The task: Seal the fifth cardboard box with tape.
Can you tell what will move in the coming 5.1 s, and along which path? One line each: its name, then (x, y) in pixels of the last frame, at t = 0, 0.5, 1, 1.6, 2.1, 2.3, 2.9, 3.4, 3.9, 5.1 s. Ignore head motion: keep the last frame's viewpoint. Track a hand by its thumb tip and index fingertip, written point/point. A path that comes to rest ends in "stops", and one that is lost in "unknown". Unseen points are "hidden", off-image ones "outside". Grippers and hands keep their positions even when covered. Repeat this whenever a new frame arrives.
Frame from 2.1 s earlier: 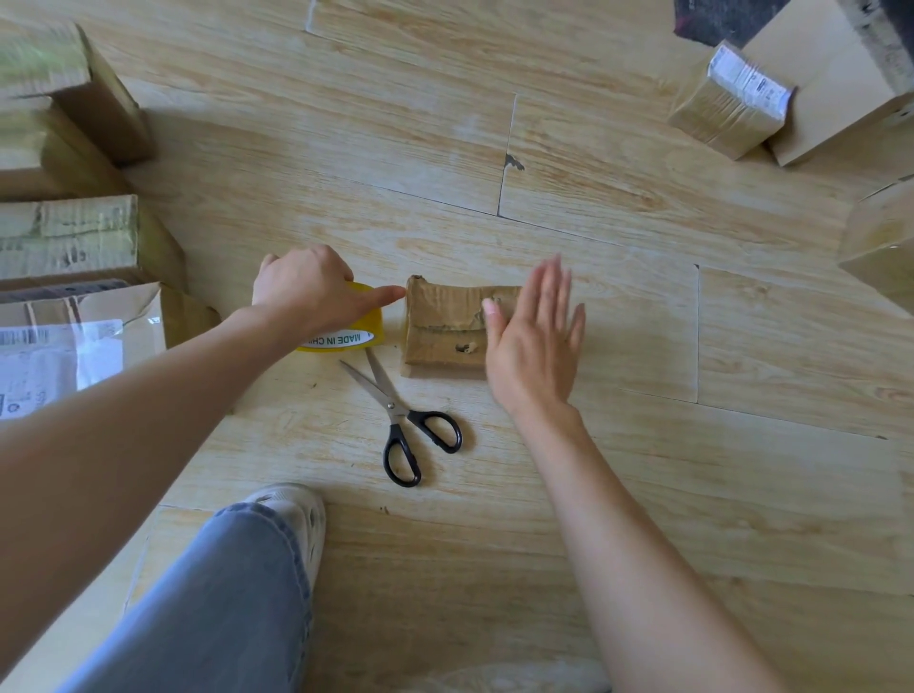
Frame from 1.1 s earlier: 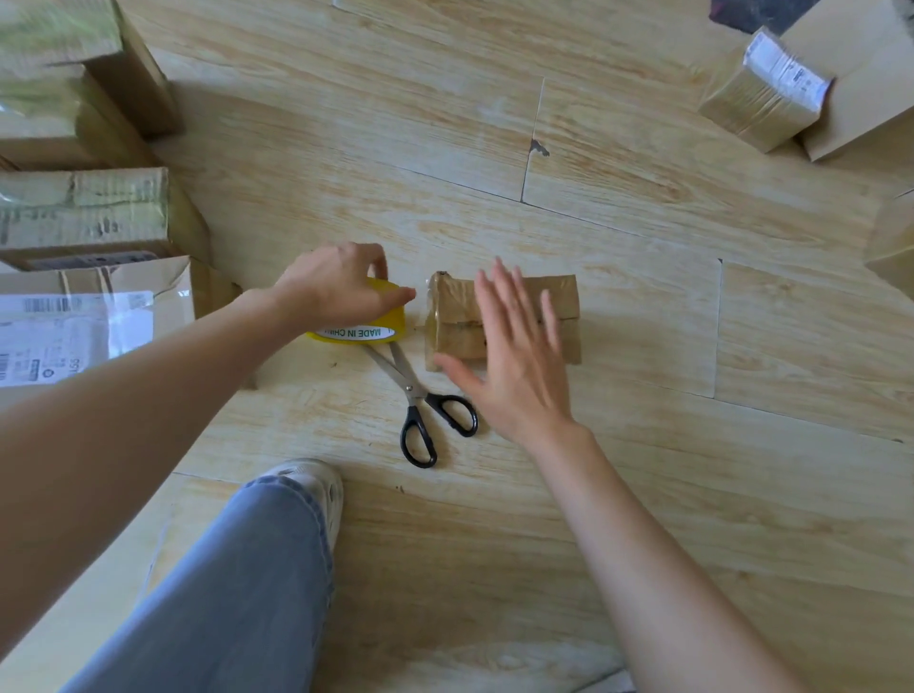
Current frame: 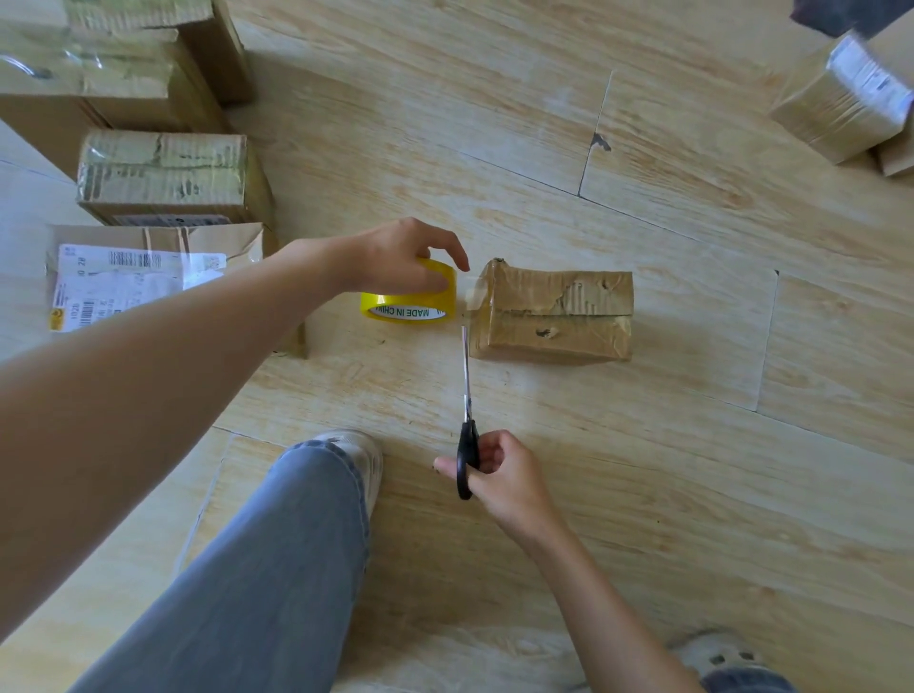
small cardboard box: (551, 312) (551, 312) (551, 312) (539, 303) (555, 301) (558, 302) (565, 297) (569, 295) (568, 303) (568, 308)
yellow tape roll: (408, 291) (408, 294) (409, 301) (399, 288) (427, 281) (427, 277) (419, 298) (434, 278) (434, 278) (426, 271)
black-handled scissors: (467, 416) (470, 355) (470, 348) (466, 361) (467, 402) (461, 408) stops
left hand: (445, 279)/(472, 270) (447, 284)/(472, 265) (456, 278)/(460, 274) (497, 267)/(433, 257) (517, 262)/(450, 242) (517, 247)/(447, 232) (459, 235)/(434, 254) (512, 258)/(453, 257) (501, 260)/(464, 271) (456, 302)/(450, 244)
right hand: (430, 455)/(462, 448) (454, 364)/(453, 402) (454, 360)/(469, 401) (441, 374)/(473, 395) (473, 414)/(495, 404) (476, 432)/(488, 416) (498, 279)/(500, 246) (503, 290)/(527, 238) (581, 279)/(644, 246) (462, 267)/(456, 264)

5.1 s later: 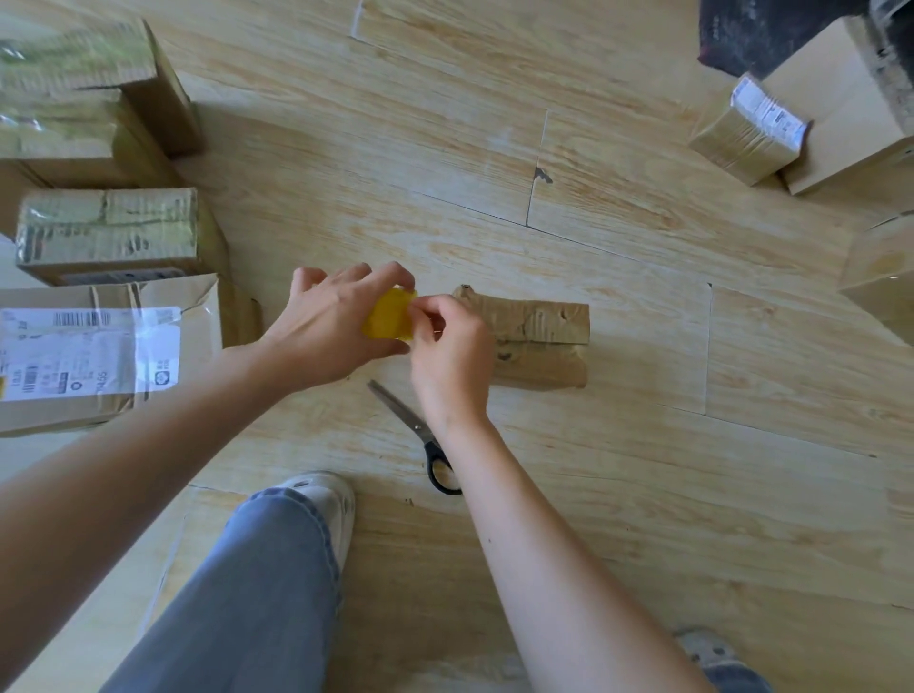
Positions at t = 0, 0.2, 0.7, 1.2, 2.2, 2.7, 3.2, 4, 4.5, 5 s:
small cardboard box: (520, 340) (520, 340) (520, 340) (520, 340) (513, 340) (492, 324) (506, 346) (541, 359) (559, 361) (571, 369)
yellow tape roll: (383, 314) (388, 315) (390, 323) (346, 323) (343, 317) (370, 272) (351, 248) (412, 298) (439, 320) (447, 331)
left hand: (416, 339)/(406, 283) (418, 348)/(427, 275) (416, 321)/(362, 332) (409, 317)/(339, 316) (366, 302)/(342, 308) (396, 260)/(348, 263) (423, 259)/(361, 237) (472, 296)/(411, 286) (501, 316)/(441, 304) (510, 322)/(448, 316)
right hand: (419, 305)/(414, 302) (430, 301)/(424, 306) (506, 297)/(500, 298) (540, 324)/(534, 324) (456, 371)/(468, 257) (456, 351)/(504, 247) (479, 371)/(533, 278) (516, 400)/(577, 301) (546, 417)/(610, 306) (519, 398)/(590, 305)

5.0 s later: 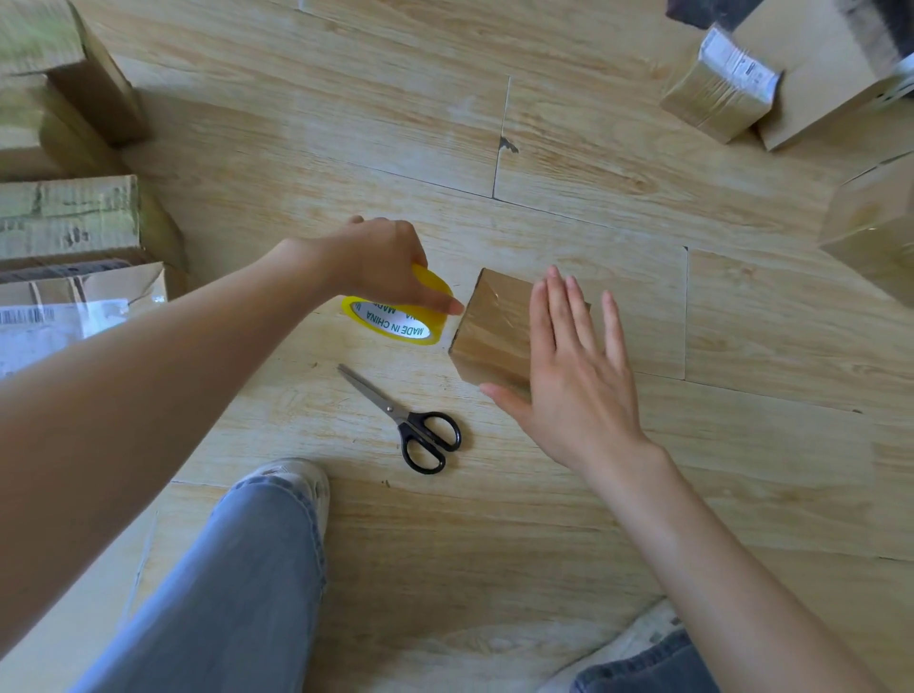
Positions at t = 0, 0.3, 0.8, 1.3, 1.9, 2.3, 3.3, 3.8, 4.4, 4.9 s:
small cardboard box: (517, 333) (519, 332) (475, 319) (506, 332) (492, 329) (495, 333) (483, 316) (460, 290) (482, 325) (505, 330)
yellow tape roll: (397, 304) (404, 305) (326, 248) (325, 257) (347, 286) (354, 293) (370, 291) (319, 254) (291, 243) (330, 272)
left hand: (468, 294)/(407, 292) (454, 302)/(407, 300) (407, 254)/(338, 235) (389, 264)/(331, 257) (404, 279)/(358, 279) (420, 288)/(370, 288) (382, 287)/(340, 294) (368, 248)/(296, 246) (359, 238)/(301, 241) (396, 267)/(349, 265)
right hand: (479, 370)/(547, 271) (465, 365)/(499, 243) (470, 361)/(513, 248) (515, 394)/(559, 283) (513, 396)/(561, 302) (512, 399)/(561, 311) (439, 354)/(458, 262) (451, 349)/(495, 243) (477, 380)/(521, 271) (504, 397)/(556, 284)

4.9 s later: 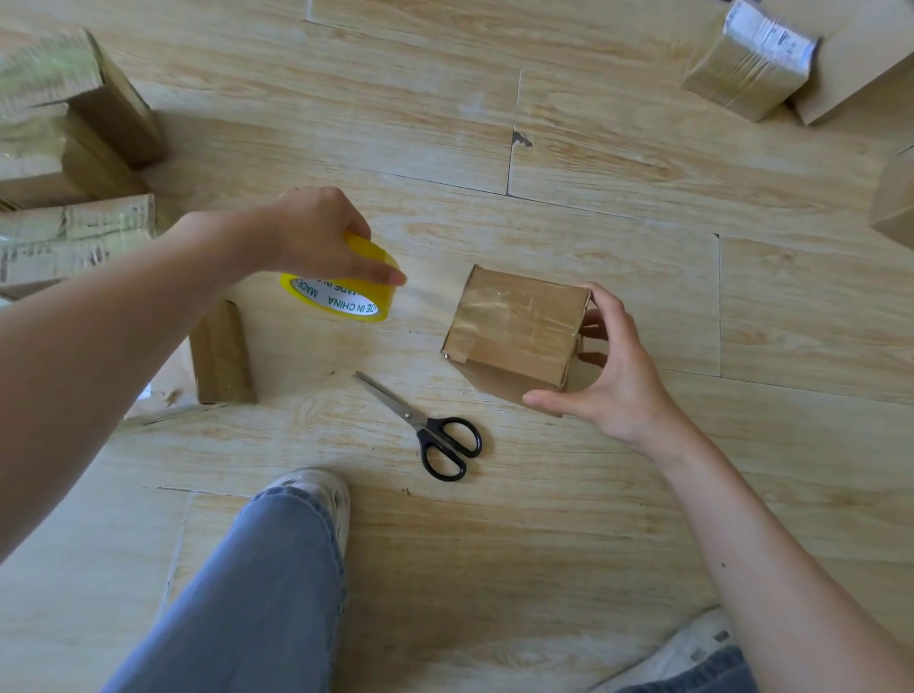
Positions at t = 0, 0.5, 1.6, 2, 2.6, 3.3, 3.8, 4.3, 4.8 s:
small cardboard box: (516, 333) (523, 335) (464, 314) (499, 324) (512, 308) stops
yellow tape roll: (340, 279) (358, 290) (319, 257) (393, 275) (398, 278) (401, 259) (413, 273) (417, 275) (442, 275)
black-handled scissors: (423, 424) (423, 424) (423, 424) (423, 424) (423, 425) (492, 406) (547, 347) (545, 346) (554, 372)
left hand: (406, 271)/(360, 271) (422, 283)/(372, 285) (414, 257)/(345, 246) (459, 255)/(467, 252) (461, 254)/(475, 250) (454, 220)/(470, 216) (469, 234)/(492, 235) (470, 239)/(493, 238) (485, 231)/(505, 228)
right hand: (522, 401)/(574, 280) (523, 405)/(570, 293) (459, 357)/(521, 250) (505, 368)/(563, 272) (445, 478)/(448, 444) (473, 450)/(483, 438) (558, 355)/(512, 406) (538, 360)/(529, 397) (526, 372)/(550, 391)

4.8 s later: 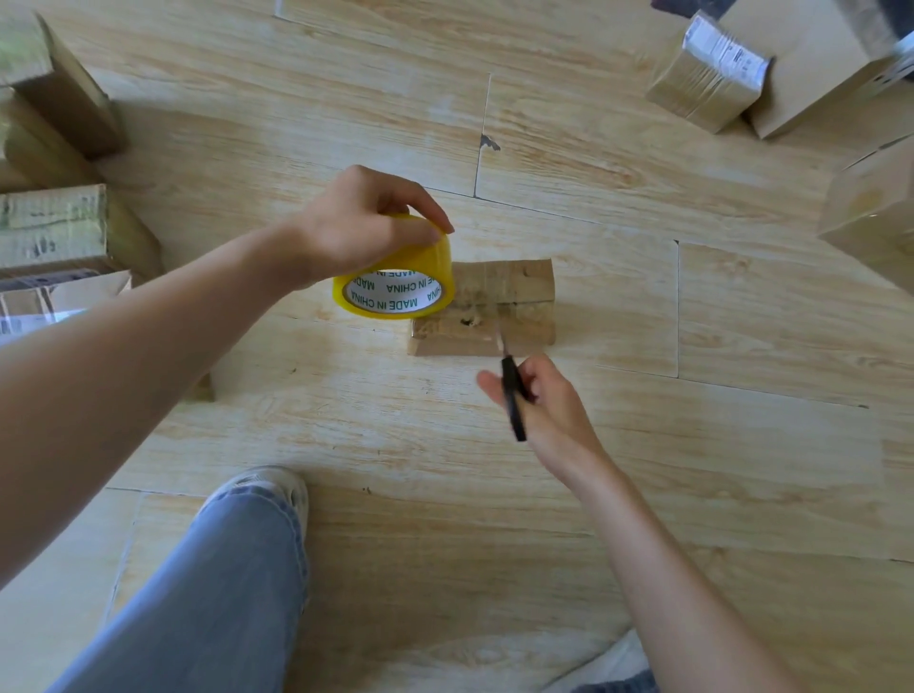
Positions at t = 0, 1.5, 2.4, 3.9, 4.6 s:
small cardboard box: (481, 307) (481, 307) (481, 307) (509, 299) (369, 149)
yellow tape roll: (394, 272) (372, 268) (360, 245) (367, 287) (367, 287)
black-handled scissors: (507, 369) (427, 437) stops
left hand: (440, 229)/(459, 227) (396, 267)/(406, 232) (363, 264)/(351, 231) (471, 247)/(465, 215) (261, 127)/(303, 140)
right hand: (480, 369)/(508, 389) (470, 249)/(458, 265) (544, 272)/(570, 265) (588, 295)/(535, 294) (422, 129)/(440, 140)

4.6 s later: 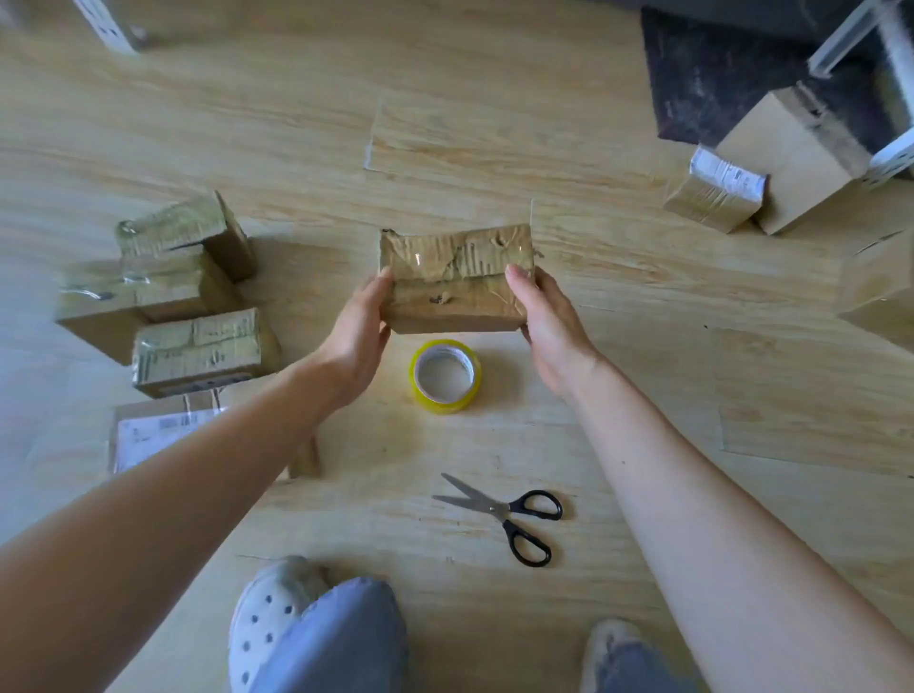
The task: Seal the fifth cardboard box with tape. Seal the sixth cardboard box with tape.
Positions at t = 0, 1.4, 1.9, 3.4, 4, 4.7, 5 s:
small cardboard box: (456, 277) (293, 281) stops
long cardboard box with loose flaps: (793, 154) (793, 154) (793, 154) (788, 158) outside outside outside
left hand: (389, 273)/(414, 278) outside unknown
right hand: (503, 268)/(509, 268) outside/(691, 31) unknown

